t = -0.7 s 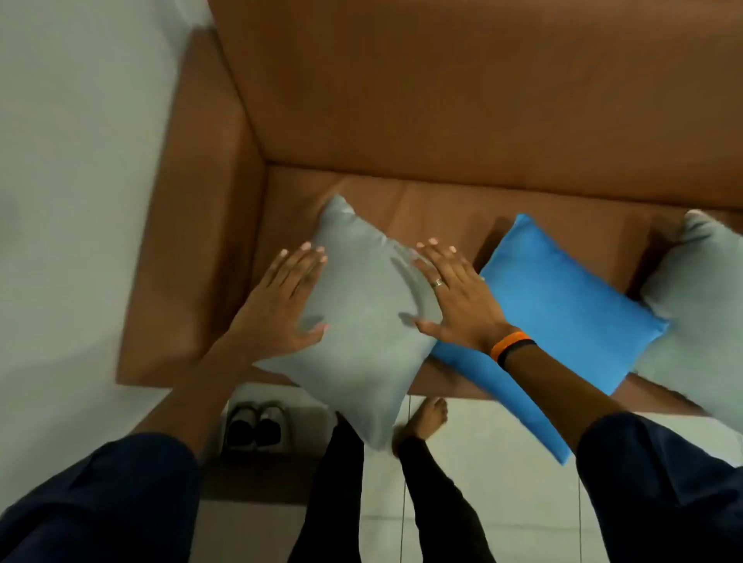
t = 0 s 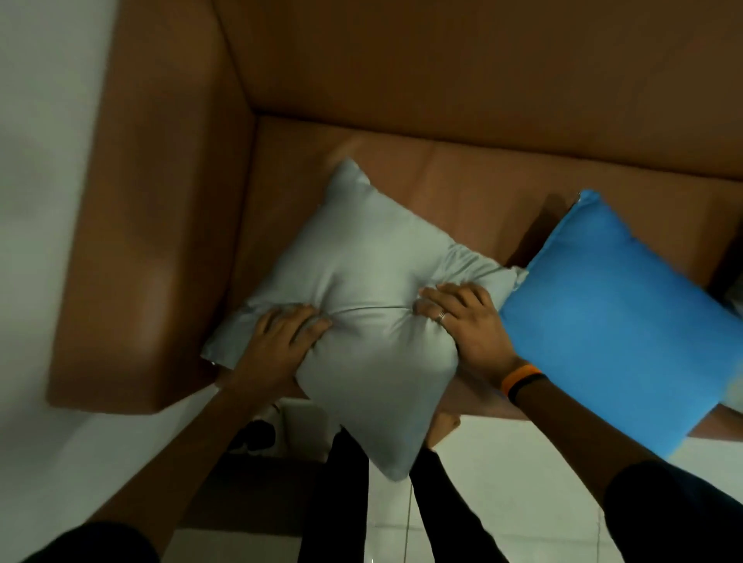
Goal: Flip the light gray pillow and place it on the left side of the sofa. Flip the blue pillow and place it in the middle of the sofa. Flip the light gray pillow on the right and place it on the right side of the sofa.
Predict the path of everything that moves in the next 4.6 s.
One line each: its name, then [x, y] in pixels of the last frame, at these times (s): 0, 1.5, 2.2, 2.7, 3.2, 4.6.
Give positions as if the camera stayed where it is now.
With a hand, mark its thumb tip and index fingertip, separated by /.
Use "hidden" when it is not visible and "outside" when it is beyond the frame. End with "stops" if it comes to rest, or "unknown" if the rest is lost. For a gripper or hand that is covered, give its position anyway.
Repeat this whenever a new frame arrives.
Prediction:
gray pillow with cream floral side: [366, 311] [326, 37] stops
blue pillow with fan-patterned side: [621, 325] [621, 325] [605, 341] [732, 102] [740, 68] outside
left hand: [321, 376]/[325, 316] [519, 361]/[546, 296] [524, 358]/[502, 332] [647, 89]/[630, 42] [695, 66]/outside outside/[734, 291]
right hand: [437, 324]/[419, 301] [662, 375]/[661, 312] [708, 365]/[687, 329] outside outside outside

